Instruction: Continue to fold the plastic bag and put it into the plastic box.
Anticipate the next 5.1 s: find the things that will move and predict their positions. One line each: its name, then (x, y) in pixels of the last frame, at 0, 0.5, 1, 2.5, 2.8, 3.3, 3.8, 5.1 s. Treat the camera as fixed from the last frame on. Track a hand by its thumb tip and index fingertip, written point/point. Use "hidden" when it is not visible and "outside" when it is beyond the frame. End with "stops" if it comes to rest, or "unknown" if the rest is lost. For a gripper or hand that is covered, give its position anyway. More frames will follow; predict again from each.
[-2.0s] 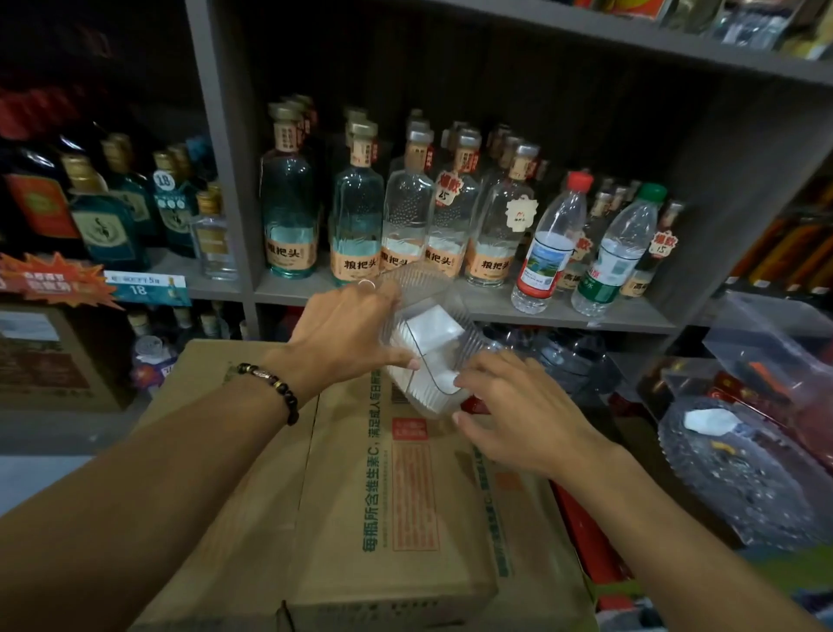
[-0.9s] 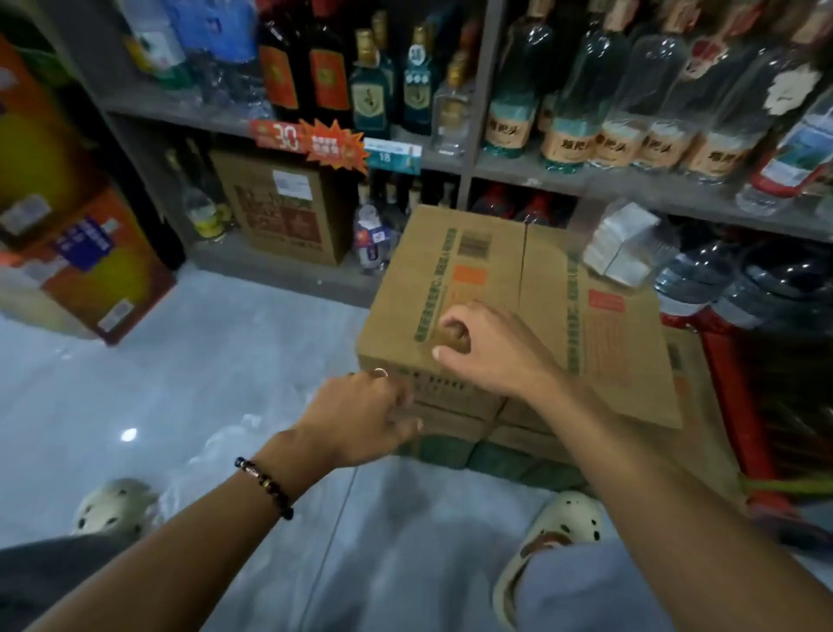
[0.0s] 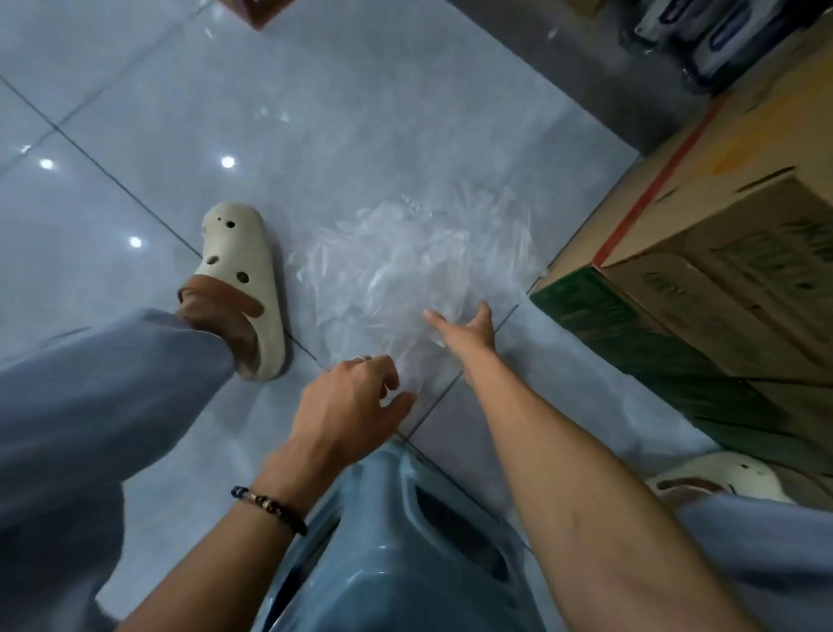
thin translucent plastic bag: (429, 287) (470, 264) (755, 280) outside outside outside outside outside
left hand: (414, 385)/(395, 381) (433, 371)/(414, 366) (620, 303)/(589, 237) outside outside outside outside outside
right hand: (423, 309)/(482, 302) (470, 305)/(496, 313) outside outside outside outside outside outside

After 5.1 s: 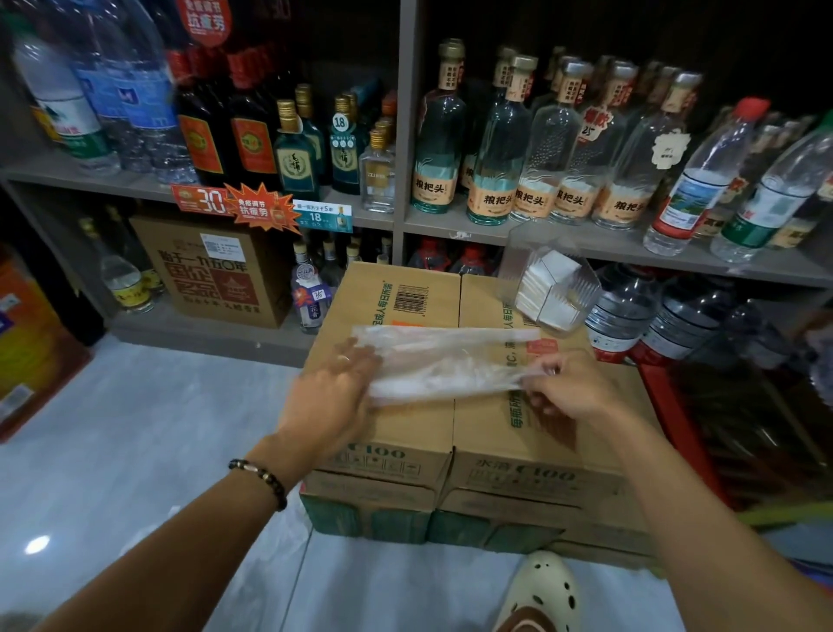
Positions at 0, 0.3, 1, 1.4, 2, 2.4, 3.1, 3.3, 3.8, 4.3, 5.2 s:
thin translucent plastic bag: (445, 362) (447, 373) (456, 387) (447, 381) (445, 386) (436, 385) (423, 395) (420, 399) (424, 396) (454, 393) (445, 394)
left hand: (362, 394)/(377, 359) (378, 407)/(397, 365) (433, 463)/(429, 397) (385, 456)/(398, 413) (412, 436)/(426, 401) (405, 445)/(398, 382) (367, 474)/(378, 419) (369, 410)/(358, 414) (401, 412)/(400, 368) (401, 411)/(398, 365) (410, 428)/(399, 408)
right hand: (519, 380)/(516, 382) (513, 383)/(510, 389) (534, 403)/(538, 355) (428, 397)/(428, 358) (489, 370)/(493, 340) (468, 409)/(469, 422) (438, 381)/(440, 376) (435, 385)/(440, 376) (424, 379)/(416, 365) (506, 368)/(519, 331) (500, 402)/(498, 412)

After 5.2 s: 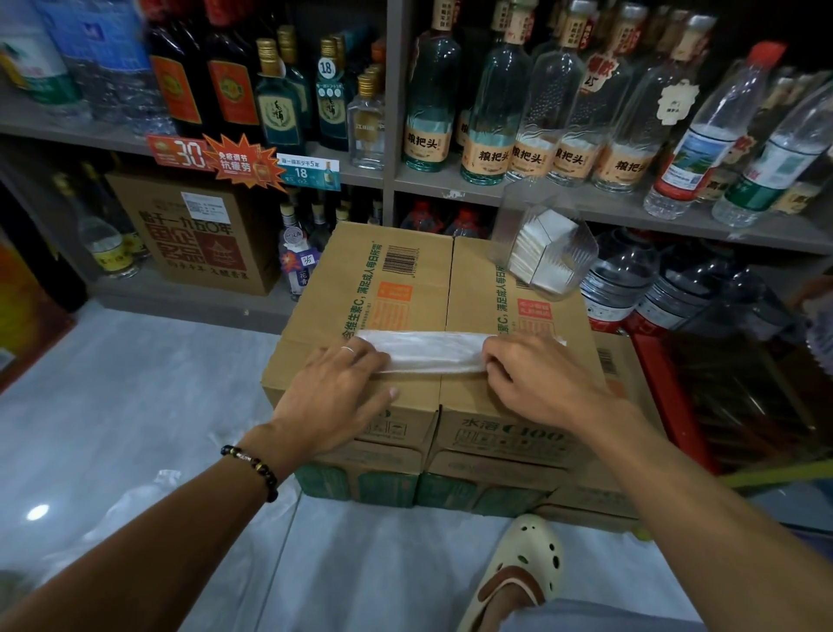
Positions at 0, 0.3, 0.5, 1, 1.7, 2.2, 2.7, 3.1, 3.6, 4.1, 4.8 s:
thin translucent plastic bag: (432, 352) (433, 348) (431, 345) (431, 346) (425, 347) (423, 357) (424, 344) (437, 339) (407, 367) (406, 368) (426, 377)
left hand: (395, 385)/(385, 367) (368, 342)/(379, 336) (363, 331)/(375, 309) (375, 362)/(380, 330) (370, 363)/(376, 328) (376, 404)/(355, 371) (366, 395)/(357, 369) (411, 426)/(425, 344) (370, 413)/(368, 347) (392, 403)/(388, 332) (428, 399)/(418, 341)
right hand: (489, 361)/(486, 371) (473, 370)/(477, 340) (488, 337)/(483, 349) (485, 336)/(479, 341) (433, 369)/(439, 323) (471, 369)/(471, 335) (412, 369)/(402, 369) (438, 354)/(424, 353) (418, 353)/(423, 375) (413, 352)/(420, 373) (430, 428)/(449, 355)

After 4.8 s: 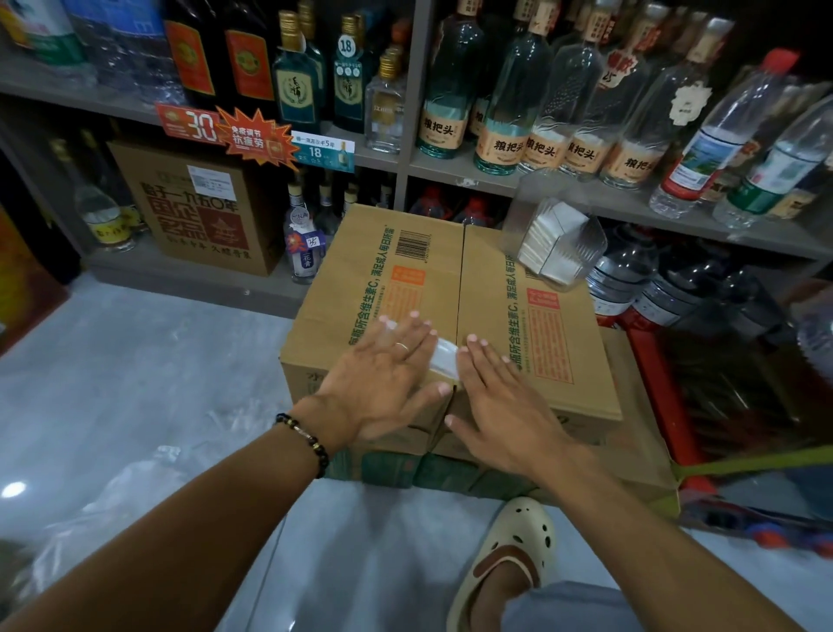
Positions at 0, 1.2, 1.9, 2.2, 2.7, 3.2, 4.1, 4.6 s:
thin translucent plastic bag: (442, 358) (420, 358) (393, 347) (379, 355) (385, 357) (388, 358) (360, 375) (486, 295)
left hand: (448, 378)/(435, 323) (409, 405)/(402, 363) (373, 422)/(390, 365) (361, 384)/(354, 356) (380, 410)/(378, 360) (386, 419)/(384, 353) (350, 377)/(345, 398) (448, 313)/(442, 317)
right hand: (445, 407)/(464, 338) (456, 397)/(449, 385) (402, 316)/(393, 325) (407, 329)/(399, 333) (397, 380)/(393, 331) (391, 392)/(393, 329) (373, 389)/(380, 326) (491, 306)/(487, 304)

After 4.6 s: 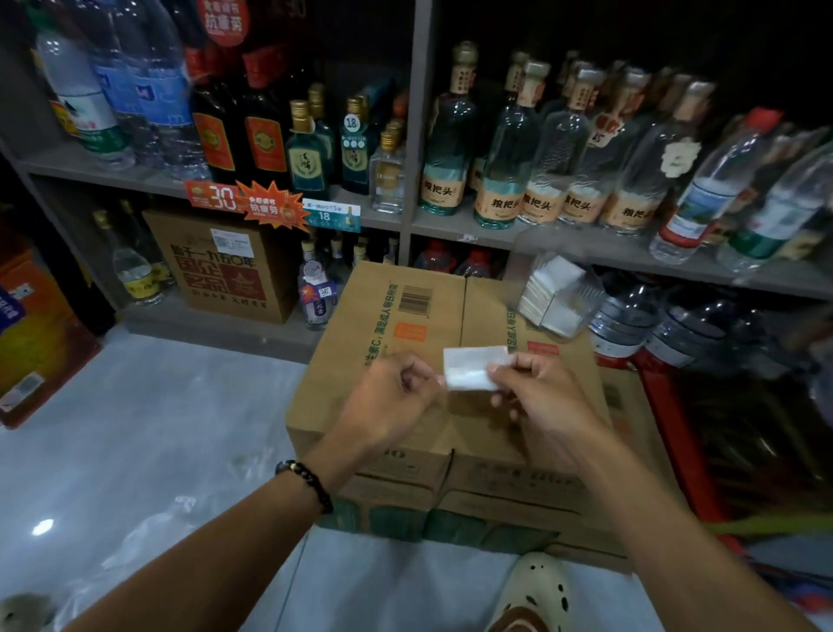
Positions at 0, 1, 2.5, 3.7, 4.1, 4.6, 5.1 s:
clear ribbed plastic box: (554, 285) (578, 265) (547, 269) (527, 287) stops
thin translucent plastic bag: (475, 367) (611, 305) (567, 303) (550, 308) stops
thin translucent plastic bag: hidden hidden hidden hidden hidden outside (209, 564)
left hand: (444, 378)/(438, 383) (569, 285)/(543, 249) (544, 286)/(510, 257) (323, 543)/(290, 532) outside outside outside
right hand: (486, 368)/(483, 366) (637, 286)/(636, 291) (570, 327)/(570, 297) (335, 442)/(345, 411) (204, 581)/(226, 551) outside/(239, 629) (226, 539)/(218, 543)

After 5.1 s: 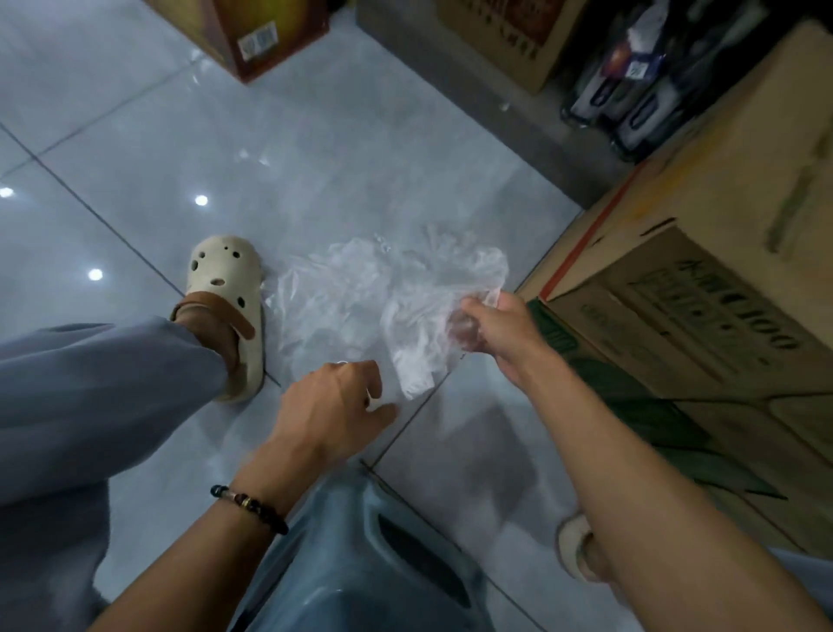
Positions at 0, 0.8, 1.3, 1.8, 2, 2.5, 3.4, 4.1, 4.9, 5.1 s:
thin translucent plastic bag: (436, 319) (746, 217) (716, 296) outside outside outside outside (817, 218) outside outside
left hand: (400, 401)/(375, 392) (641, 272)/(637, 291) (702, 245)/(715, 269) outside outside outside outside (779, 324)/(792, 191) outside (823, 343)/(813, 241)
right hand: (461, 307)/(458, 307) outside outside outside outside outside outside outside outside outside

